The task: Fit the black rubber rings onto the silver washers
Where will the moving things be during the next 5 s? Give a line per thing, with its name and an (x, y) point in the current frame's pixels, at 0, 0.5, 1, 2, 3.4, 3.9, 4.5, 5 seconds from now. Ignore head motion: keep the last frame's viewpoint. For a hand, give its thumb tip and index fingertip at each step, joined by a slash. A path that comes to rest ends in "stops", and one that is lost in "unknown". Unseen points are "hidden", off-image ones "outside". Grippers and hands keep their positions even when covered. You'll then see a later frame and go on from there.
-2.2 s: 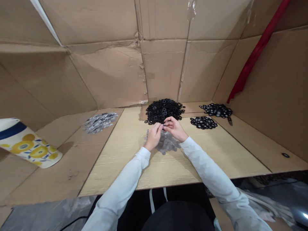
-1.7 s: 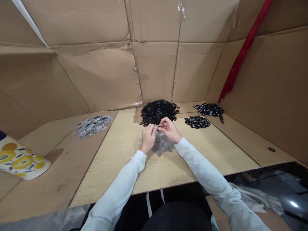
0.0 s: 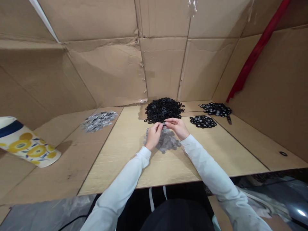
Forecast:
black rubber ring: (164, 124) (188, 125) hidden hidden hidden hidden hidden hidden
silver washer: (164, 124) (188, 125) hidden hidden hidden hidden hidden hidden
small bunch of black rubber rings: hidden hidden hidden (156, 116) (159, 123) (161, 126) (161, 128) (156, 128)
left hand: (162, 125)/(164, 129) (154, 123)/(156, 125) (149, 121)/(152, 118) (157, 118)/(157, 115) (165, 126)/(159, 122) (156, 120)/(157, 117) (152, 116)/(161, 113) (159, 126)/(156, 119)
right hand: (165, 124)/(166, 121) (189, 123)/(187, 123) (178, 118)/(176, 117) (174, 119)/(172, 119) (162, 128)/(155, 122) (162, 128)/(159, 123) (160, 134)/(157, 125) (162, 134)/(159, 124)

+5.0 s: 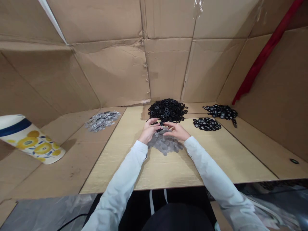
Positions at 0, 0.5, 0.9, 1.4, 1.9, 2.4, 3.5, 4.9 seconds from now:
black rubber ring: (161, 124) (167, 126) (161, 125) (163, 129) (167, 130) stops
left hand: (162, 127)/(158, 120) (167, 125)/(166, 127) (163, 124)/(162, 127) (163, 128)/(164, 130) (168, 129)/(168, 131) (168, 128)/(166, 130) stops
right hand: (164, 136)/(162, 125) (164, 130)/(163, 124) (165, 137)/(165, 134) (166, 129)/(166, 128) (166, 127)/(167, 127) (166, 127)/(167, 128) (166, 128)/(169, 123) (167, 130)/(174, 123)

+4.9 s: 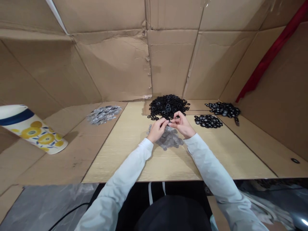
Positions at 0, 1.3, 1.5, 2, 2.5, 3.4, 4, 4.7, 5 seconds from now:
right hand: (167, 125)/(175, 119) (166, 125)/(172, 119) (166, 124)/(173, 118) (167, 121)/(173, 117) (165, 124)/(171, 120) (167, 122)/(173, 117) (171, 118)/(169, 117) (169, 122)/(166, 119) (167, 124)/(165, 120)

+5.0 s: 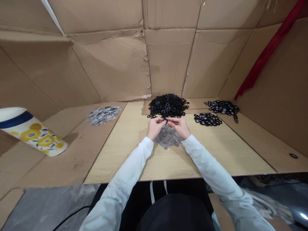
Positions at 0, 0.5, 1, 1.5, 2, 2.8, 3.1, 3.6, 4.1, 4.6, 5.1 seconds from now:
black rubber ring: (166, 121) (168, 120) (169, 121) (168, 120) (169, 121) (172, 122) (183, 125) hidden hidden hidden hidden
silver washer: (166, 121) (168, 120) (169, 121) (168, 120) (169, 121) (172, 122) (183, 125) hidden hidden hidden hidden
silver washer: hidden hidden hidden hidden hidden hidden hidden hidden hidden (169, 129) (168, 123)
left hand: (167, 122)/(166, 122) (168, 120)/(169, 121) (169, 121)/(168, 121) (168, 121)/(168, 121) (168, 120)/(167, 122) (165, 119)/(166, 121) (166, 124)/(163, 116) (167, 120)/(165, 116) (165, 121)/(164, 119) (163, 121)/(163, 118) (168, 123)/(167, 121)
right hand: (167, 123)/(165, 119) (172, 116)/(170, 116) (169, 119)/(170, 121) (169, 119)/(169, 121) (168, 122)/(168, 123) (173, 123)/(172, 123) (181, 122)/(180, 122) (167, 129)/(165, 123) (167, 133)/(168, 128) (168, 133)/(169, 131) (169, 123)/(170, 122)

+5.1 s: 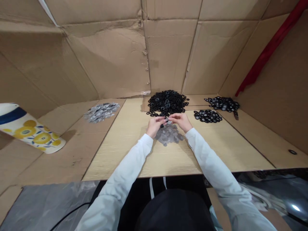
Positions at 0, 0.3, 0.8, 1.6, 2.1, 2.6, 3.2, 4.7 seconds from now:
left hand: (167, 120)/(166, 118) (168, 120)/(167, 118) (169, 118)/(168, 122) (167, 118)/(167, 123) (167, 117)/(166, 123) (166, 119)/(165, 123) (166, 116)/(166, 123) (165, 114)/(164, 121)
right hand: (168, 119)/(169, 119) (168, 119)/(169, 119) (167, 119)/(170, 114) (167, 121)/(170, 115) (166, 119)/(170, 114) (167, 120)/(169, 114) (166, 118)/(170, 114) (166, 116)/(170, 111)

